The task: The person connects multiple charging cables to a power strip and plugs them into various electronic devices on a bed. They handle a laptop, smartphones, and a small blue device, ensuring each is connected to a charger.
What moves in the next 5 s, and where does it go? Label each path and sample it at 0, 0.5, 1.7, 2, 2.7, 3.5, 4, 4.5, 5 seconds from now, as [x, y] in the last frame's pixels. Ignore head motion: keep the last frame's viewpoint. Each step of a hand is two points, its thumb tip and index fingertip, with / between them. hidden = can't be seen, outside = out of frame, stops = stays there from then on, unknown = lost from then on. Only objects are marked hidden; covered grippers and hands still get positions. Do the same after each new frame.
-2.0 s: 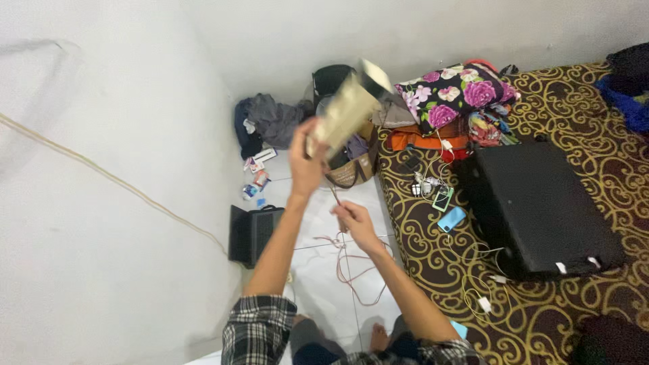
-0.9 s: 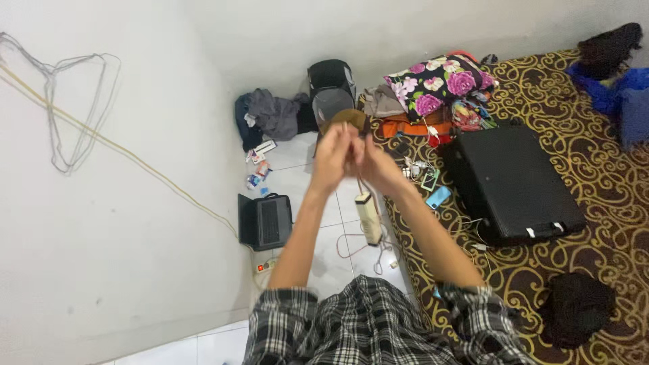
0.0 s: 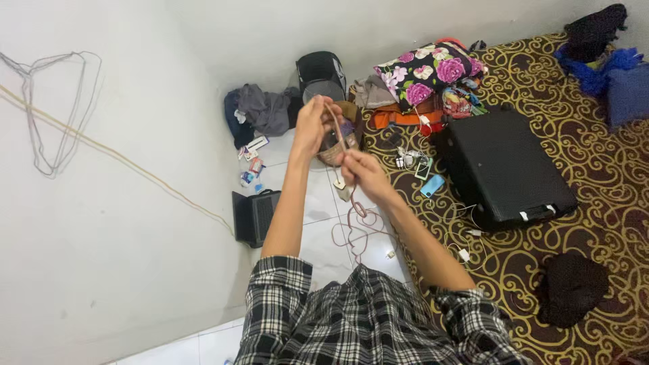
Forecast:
cream power strip with black ends and red cord: [344, 187] [344, 215] [346, 181] [347, 191] [343, 197] [347, 193] stops
left hand: [317, 95]/[331, 102] [347, 169]/[361, 177] [346, 144]/[354, 148] [348, 112]/[357, 110] [351, 153]/[357, 165] [338, 115]/[349, 119] [375, 147]/[379, 158] [393, 187]/[403, 179] [376, 127]/[369, 119]
right hand: [344, 156]/[335, 162] [355, 78]/[347, 72] [362, 102]/[352, 103] [364, 122]/[348, 132] [363, 118]/[345, 124] [367, 151]/[339, 174] [376, 113]/[354, 125] [399, 110]/[379, 113] [415, 133]/[397, 145]

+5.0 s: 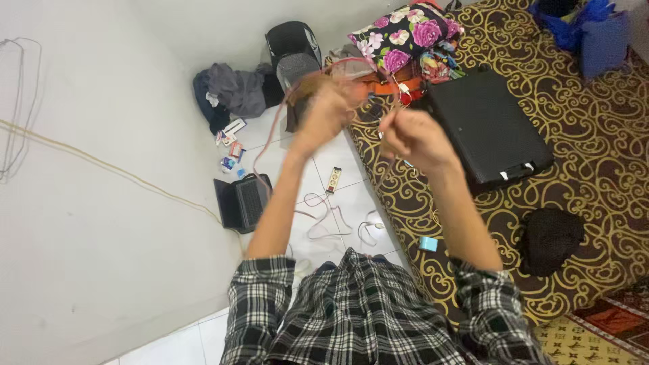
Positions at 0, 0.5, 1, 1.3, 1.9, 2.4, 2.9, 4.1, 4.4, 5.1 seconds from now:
cream power strip with black ends and red cord: [334, 179] [331, 180] [331, 179] [331, 178] [330, 179] [330, 178] hidden [319, 174] [313, 174] [306, 160]
left hand: [361, 109]/[352, 100] [335, 54]/[347, 55] [397, 103]/[404, 105] [385, 127]/[397, 109] [388, 143]/[392, 151] [343, 100]/[348, 103] [333, 177]/[334, 182] [225, 147]/[227, 138] [217, 139]/[219, 134] [217, 152]/[216, 144]
right hand: [405, 116]/[386, 131] [393, 117]/[373, 133] [414, 97]/[383, 91] [403, 109]/[386, 119] [409, 107]/[386, 119] [345, 153]/[336, 160] [455, 54]/[438, 59] [461, 58]/[440, 65] [468, 80]/[456, 97] [396, 143]/[400, 148]

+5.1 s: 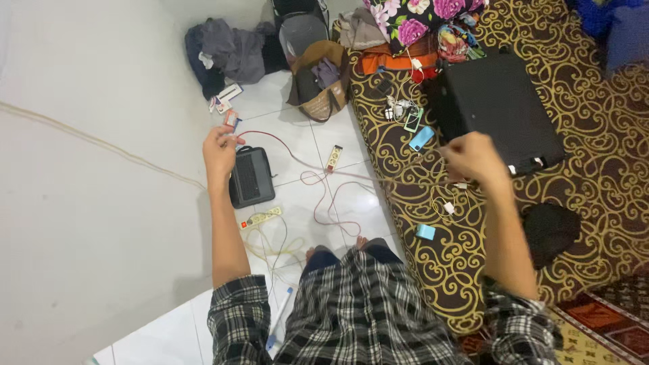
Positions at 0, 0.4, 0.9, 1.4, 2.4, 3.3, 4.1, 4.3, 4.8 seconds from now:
cream power strip with black ends and red cord: [334, 159] [325, 159] [302, 155] [314, 135] [351, 141] [342, 147] [340, 147] [342, 149] [345, 149]
left hand: [233, 139]/[232, 130] [231, 157]/[228, 151] [213, 181]/[210, 178] [229, 188]/[224, 182] [297, 212]/[295, 211] [247, 255]/[243, 248] [251, 261]/[244, 248] stops
right hand: [442, 151]/[446, 157] [386, 154]/[390, 159] [358, 141]/[360, 143] [328, 219]/[329, 224] [308, 194]/[299, 190] [275, 194]/[273, 191] [259, 202]/[260, 197] stops

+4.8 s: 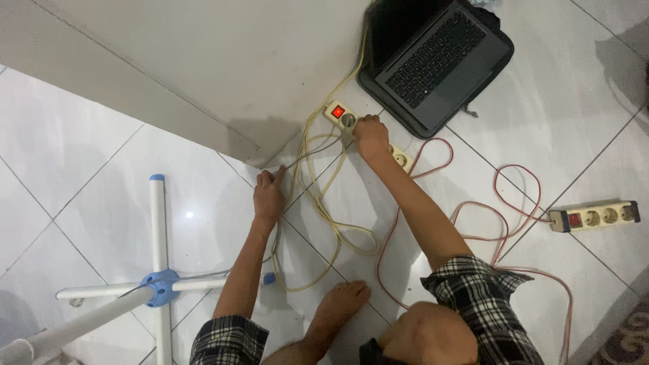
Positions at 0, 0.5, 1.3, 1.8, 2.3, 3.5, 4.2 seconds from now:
cream power strip with black ends and red cord: [595, 216] [601, 209] [603, 189] [626, 189] [627, 194] outside outside
left hand: [275, 190]/[283, 168] [341, 171]/[344, 152] [446, 247]/[456, 234] [360, 179]/[368, 180] [368, 170]/[378, 170] [489, 273]/[506, 282] outside
right hand: [354, 132]/[360, 127] [376, 166]/[391, 138] [494, 255]/[506, 238] [548, 243]/[587, 235] [536, 206]/[541, 201] outside outside

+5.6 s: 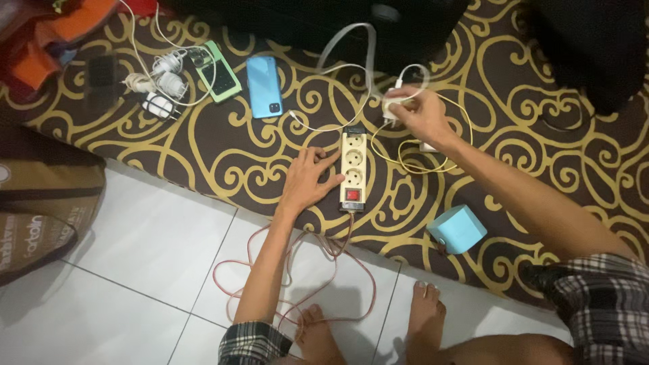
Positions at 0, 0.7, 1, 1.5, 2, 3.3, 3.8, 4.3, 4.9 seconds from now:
cream power strip with black ends and red cord: [353, 169] [352, 174] [353, 176] [354, 153] stops
white charger with white cable: [391, 107] [358, 129] [356, 132] [355, 134] [367, 111] [367, 119] [365, 116] stops
left hand: [344, 179]/[338, 153] [344, 180]/[338, 153] [344, 182]/[337, 154] [328, 159]/[316, 135] [302, 156]/[299, 152] [344, 195]/[342, 192] [344, 195]/[344, 191] [346, 193]/[348, 195] [332, 186]/[331, 184]
right hand: [392, 106]/[386, 95] [361, 141]/[350, 125] [360, 148]/[344, 131] [359, 147]/[346, 130] [409, 70]/[401, 55] [349, 198]/[345, 187] [350, 203]/[348, 186] [356, 201]/[342, 181] [348, 235]/[351, 212]

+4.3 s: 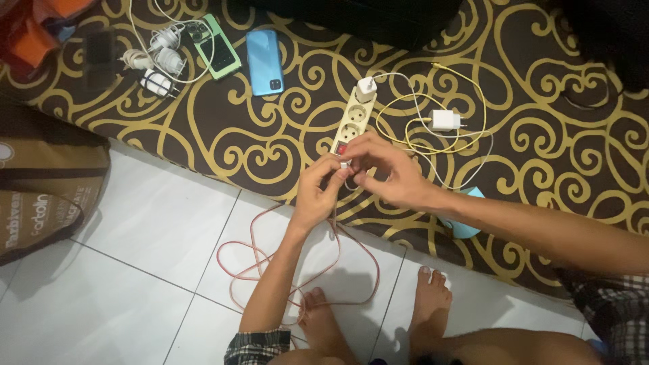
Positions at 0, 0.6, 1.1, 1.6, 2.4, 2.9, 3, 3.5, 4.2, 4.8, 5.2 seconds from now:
cream power strip with black ends and red cord: [354, 122] [354, 122] [354, 122] [355, 132] [331, 129] [327, 128] [331, 130] [334, 134] [336, 137] stops
white charger with white cable: [366, 87] [368, 86] [364, 92] [365, 96] [334, 96] [328, 92] [335, 94] [343, 93] stops
white charger with yellow cable: [445, 120] [445, 120] [445, 120] [445, 120] [445, 120] [445, 120] [445, 120] [440, 125] [348, 114] [336, 105] [340, 107]
left hand: [347, 170]/[349, 173] [332, 164]/[332, 162] [347, 170]/[317, 136] [356, 178]/[333, 153] [339, 178]/[313, 159] [338, 175]/[310, 155] [337, 177]/[311, 155] [339, 180]/[313, 157] [348, 182]/[323, 162] [354, 179]/[327, 160] [355, 179]/[329, 159]
right hand: [357, 178]/[342, 157] [350, 214]/[353, 191] [386, 124]/[383, 134] outside/[533, 4] [579, 29]/[594, 27] [558, 47]/[579, 38] [552, 51]/[573, 41] [435, 139]/[437, 113] [341, 131]/[353, 106] [336, 123]/[352, 102] [341, 127]/[356, 102]

